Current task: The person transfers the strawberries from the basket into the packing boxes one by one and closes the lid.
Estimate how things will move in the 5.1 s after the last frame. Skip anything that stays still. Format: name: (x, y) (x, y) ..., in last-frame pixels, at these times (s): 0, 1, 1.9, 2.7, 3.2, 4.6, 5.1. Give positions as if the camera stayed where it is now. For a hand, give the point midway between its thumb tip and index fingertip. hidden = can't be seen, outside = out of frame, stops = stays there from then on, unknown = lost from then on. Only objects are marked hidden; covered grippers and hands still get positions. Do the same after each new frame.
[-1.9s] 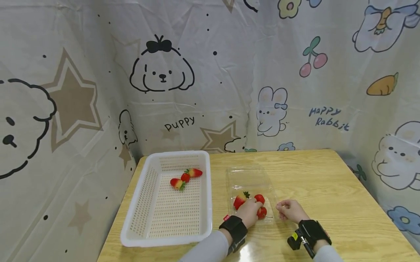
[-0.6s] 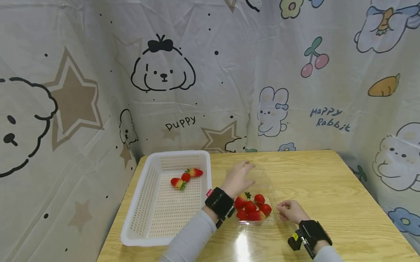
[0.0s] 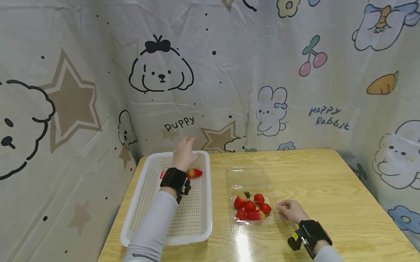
large red and yellow strawberry: hidden (179, 186) (181, 170) (245, 159) (262, 189) (261, 203) (257, 203)
left hand: (194, 146) (177, 184) (180, 168) (240, 158) (255, 186) (254, 203) (252, 181)

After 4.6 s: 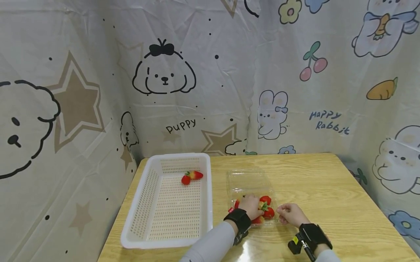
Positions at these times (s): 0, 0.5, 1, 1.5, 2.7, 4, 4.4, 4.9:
small red strawberry: (186, 180) (186, 180) (186, 180) hidden (187, 179) (258, 179) (259, 194) (255, 200)
left hand: (254, 206) (253, 184) (216, 149) (192, 172) (186, 176) (255, 176) (254, 191) (250, 198)

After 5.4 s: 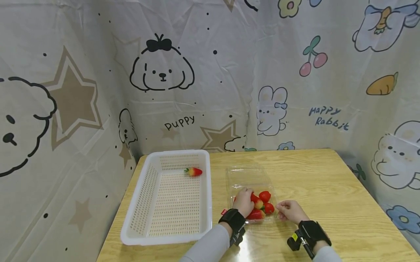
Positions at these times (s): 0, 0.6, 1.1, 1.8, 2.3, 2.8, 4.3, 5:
long red and yellow strawberry: (195, 172) (195, 172) (196, 172) (197, 171) (198, 173) (197, 177) (247, 157) (266, 197)
left hand: (247, 195) (245, 171) (212, 142) (195, 169) (195, 172) (193, 176) (241, 157) (257, 192)

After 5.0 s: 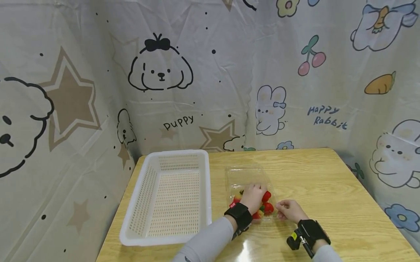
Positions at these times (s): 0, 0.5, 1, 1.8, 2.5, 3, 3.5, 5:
left hand: (256, 192) (257, 196) (256, 193) (225, 196) (226, 199) stops
right hand: (270, 204) (270, 204) (270, 204) (269, 204) (269, 197) (263, 169) unknown

